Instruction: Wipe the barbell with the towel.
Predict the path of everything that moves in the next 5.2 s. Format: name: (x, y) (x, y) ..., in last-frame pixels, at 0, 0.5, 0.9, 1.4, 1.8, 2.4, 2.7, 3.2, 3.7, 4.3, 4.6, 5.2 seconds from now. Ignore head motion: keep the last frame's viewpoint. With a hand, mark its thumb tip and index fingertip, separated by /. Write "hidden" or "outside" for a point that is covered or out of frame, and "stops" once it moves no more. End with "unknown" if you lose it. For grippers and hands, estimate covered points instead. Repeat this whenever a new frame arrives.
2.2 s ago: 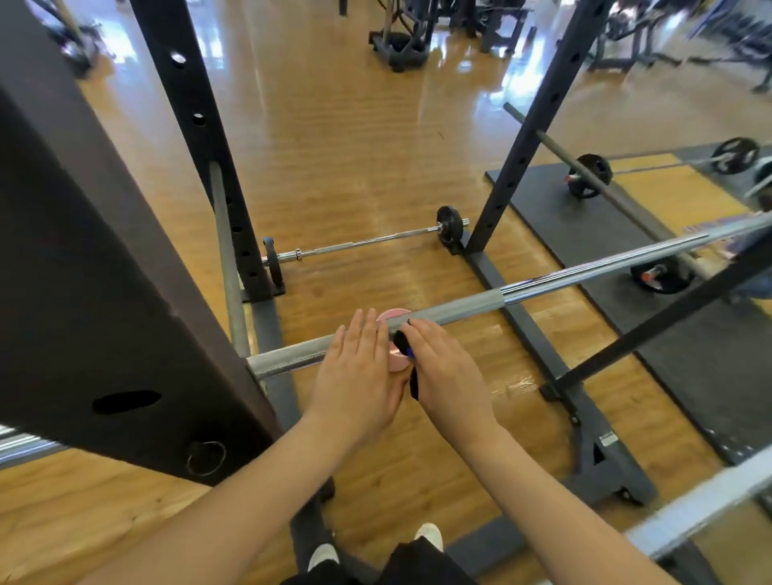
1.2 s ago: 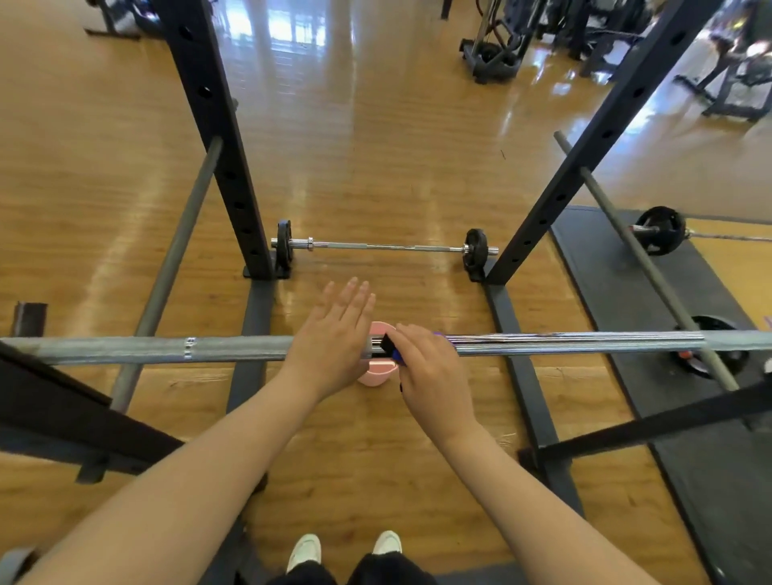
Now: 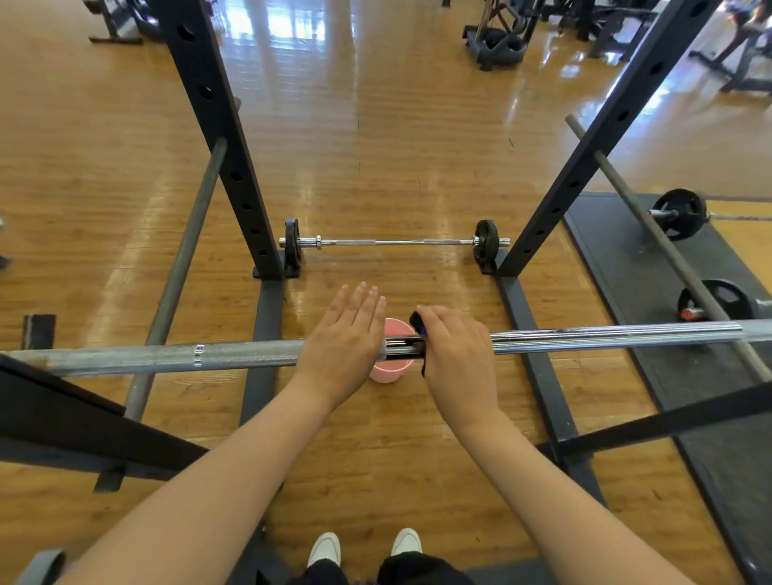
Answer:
blue and black towel: (422, 334) (414, 357) (394, 346) (425, 345) (425, 349) (449, 356) (439, 347) (444, 345) (460, 344) (437, 344) (438, 343) (475, 346)
long silver barbell without plates: (531, 340) (532, 344) (535, 344) (533, 343) (536, 341) (557, 340) (573, 340) (588, 341) (593, 342) (583, 339) (583, 340) (594, 344)
left hand: (361, 343)/(367, 304) (364, 341)/(378, 321) (360, 358)/(363, 311) (365, 338)/(378, 314) (371, 349)/(373, 304) (459, 394)/(418, 335) (425, 381)/(427, 335) (410, 380)/(424, 327) (434, 378)/(444, 331) (408, 376)/(420, 328) (408, 378)/(419, 327) (469, 352)/(478, 288)
right hand: (415, 342)/(419, 314) (417, 365)/(410, 336) (397, 353)/(395, 325) (430, 346)/(423, 319) (424, 352)/(420, 325) (472, 333)/(467, 289) (480, 341)/(479, 301) (488, 341)/(487, 290) (485, 361)/(477, 303) (494, 338)/(493, 333) (493, 355)/(483, 288) (481, 350)/(485, 278)

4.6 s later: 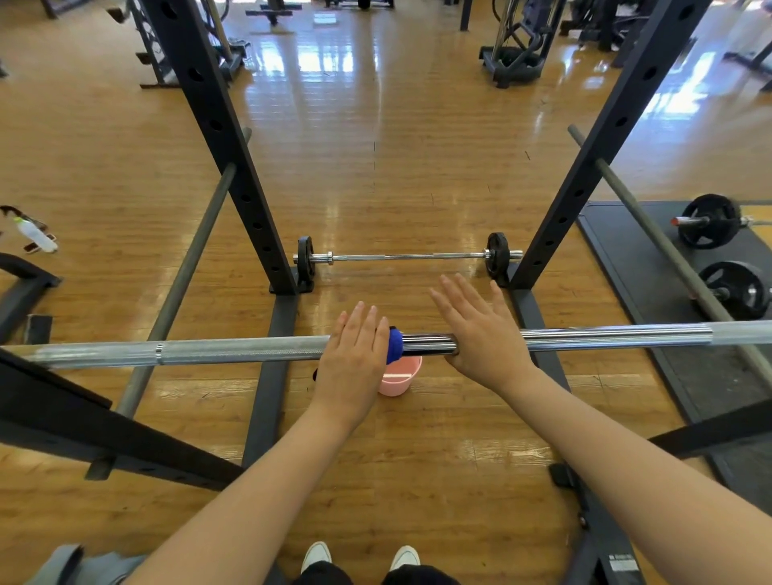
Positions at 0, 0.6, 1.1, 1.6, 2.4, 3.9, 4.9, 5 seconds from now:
blue and black towel: (391, 345) (417, 346) (360, 357) (338, 349) (351, 349) (367, 355) (347, 355) (366, 357)
long silver barbell without plates: (527, 340) (519, 340) (501, 342) (490, 342) (487, 340) (500, 340) stops
left hand: (361, 378)/(371, 328) (414, 352)/(417, 289) (336, 370)/(313, 290) (311, 369)/(313, 319) (332, 368)/(314, 315) (329, 377)/(313, 318) (334, 371)/(317, 311) (320, 383)/(309, 322)
right hand: (449, 358)/(436, 291) (427, 350)/(423, 279) (351, 388)/(369, 337) (336, 342)/(340, 315) (329, 341)/(354, 327) (353, 360)/(348, 335) (332, 354)/(330, 331) (358, 363)/(351, 335)

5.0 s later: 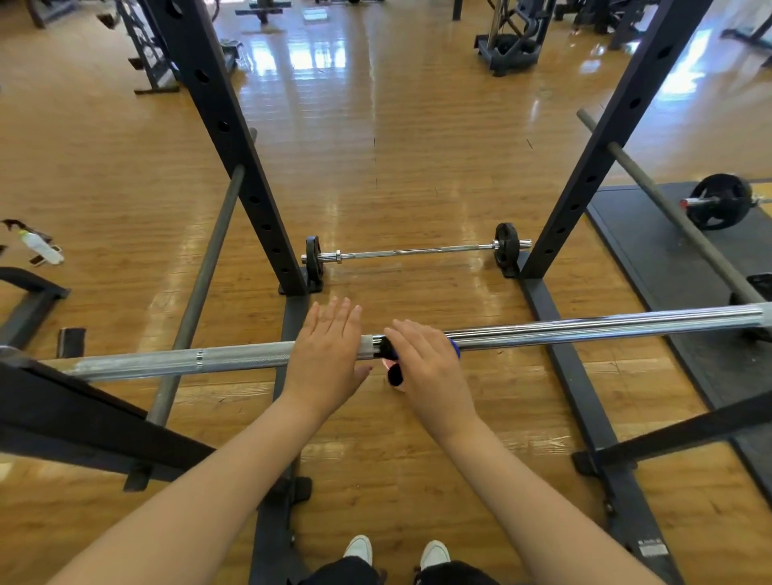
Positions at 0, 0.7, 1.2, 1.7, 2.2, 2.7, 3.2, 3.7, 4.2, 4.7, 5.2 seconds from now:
blue and black towel: (408, 355) (399, 351) (421, 349) (424, 349) (422, 350) (425, 350) (415, 349) (431, 344) (447, 347) (446, 345) (439, 346)
left hand: (359, 383)/(345, 322) (343, 340)/(362, 295) (358, 334)/(372, 288) (353, 340)/(368, 285) (354, 339)/(374, 311) (349, 357)/(363, 314) (349, 357)/(363, 322) (350, 357)/(362, 329) (350, 358)/(362, 331) (345, 361)/(358, 322) (352, 348)/(368, 335)
right hand: (400, 361)/(392, 333) (396, 356)/(388, 331) (411, 349)/(405, 326) (430, 345)/(420, 323) (426, 344)/(414, 323) (429, 345)/(416, 323) (418, 341)/(411, 320) (425, 355)/(419, 314) (445, 341)/(435, 324) (439, 339)/(435, 323) (432, 354)/(427, 327)

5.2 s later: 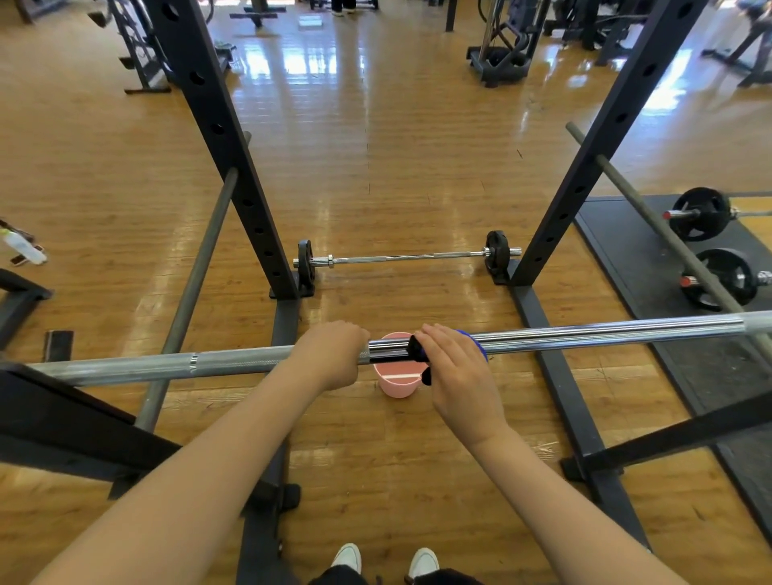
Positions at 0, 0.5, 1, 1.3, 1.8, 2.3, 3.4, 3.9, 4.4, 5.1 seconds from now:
blue and black towel: (434, 352) (468, 347) (461, 344) (479, 346) (479, 347) (498, 345) (467, 348) (460, 351) (455, 351) (478, 349)
left hand: (347, 353)/(363, 340) (348, 347)/(362, 307) (340, 361)/(356, 322) (339, 356)/(355, 321) (339, 350)/(353, 315) (340, 357)/(354, 323) (334, 361)/(346, 317) (336, 354)/(349, 326) (335, 346)/(347, 309) (336, 348)/(349, 309)
right hand: (428, 360)/(422, 333) (470, 352)/(458, 327) (461, 345)/(451, 319) (481, 353)/(466, 328) (485, 355)/(469, 327) (500, 357)/(487, 327) (463, 358)/(449, 333) (457, 348)/(442, 333) (454, 347)/(435, 333) (476, 349)/(459, 327)

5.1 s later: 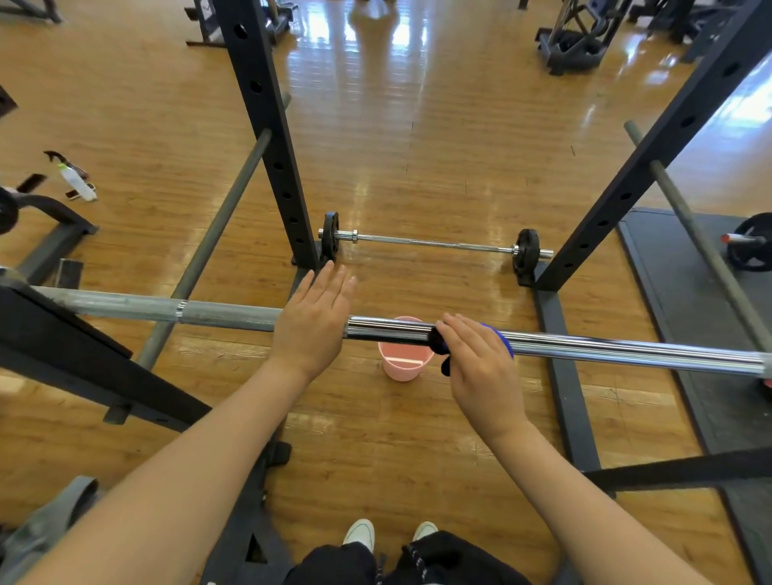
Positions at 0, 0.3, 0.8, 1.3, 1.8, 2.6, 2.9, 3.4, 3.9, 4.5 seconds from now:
blue and black towel: (460, 344) (433, 343) (423, 340) (452, 342) (454, 344) (423, 332) (459, 342) (453, 341) (455, 343) (436, 344)
left hand: (321, 319)/(340, 283) (322, 322)/(343, 285) (329, 310)/(357, 267) (318, 328)/(329, 283) (322, 320)/(341, 308) (324, 332)/(338, 302) (323, 326)/(336, 301) (316, 336)/(333, 312) (324, 321)/(341, 299) (330, 339)/(349, 283)
right hand: (457, 343)/(445, 318) (430, 341)/(416, 320) (421, 343)/(405, 319) (445, 338)/(436, 320) (455, 343)/(441, 319) (421, 331)/(408, 308) (457, 342)/(443, 320) (450, 347)/(441, 321) (456, 345)/(443, 321) (435, 349)/(420, 325)

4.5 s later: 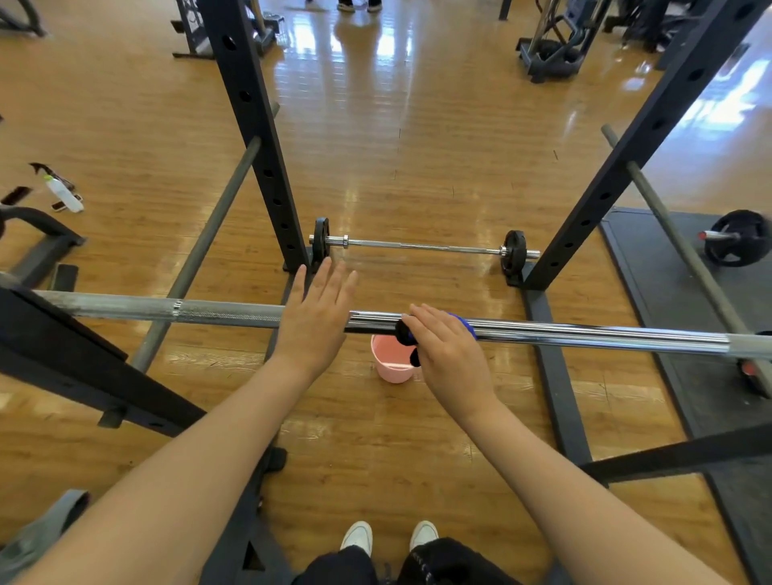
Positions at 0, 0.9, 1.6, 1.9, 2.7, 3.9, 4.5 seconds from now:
blue and black towel: (425, 334) (425, 332) (423, 328) (488, 332) (450, 334) (510, 334) (499, 335)
left hand: (323, 334)/(340, 280) (342, 315)/(361, 270) (330, 324)/(345, 291) (332, 323)/(344, 292) (347, 331)/(350, 277) (326, 344)/(339, 287) (323, 318)/(345, 310)
right hand: (423, 338)/(409, 316) (423, 338)/(407, 316) (424, 327)/(413, 307) (491, 334)/(480, 310) (460, 335)/(443, 314) (518, 344)/(504, 313) (502, 339)/(488, 313)

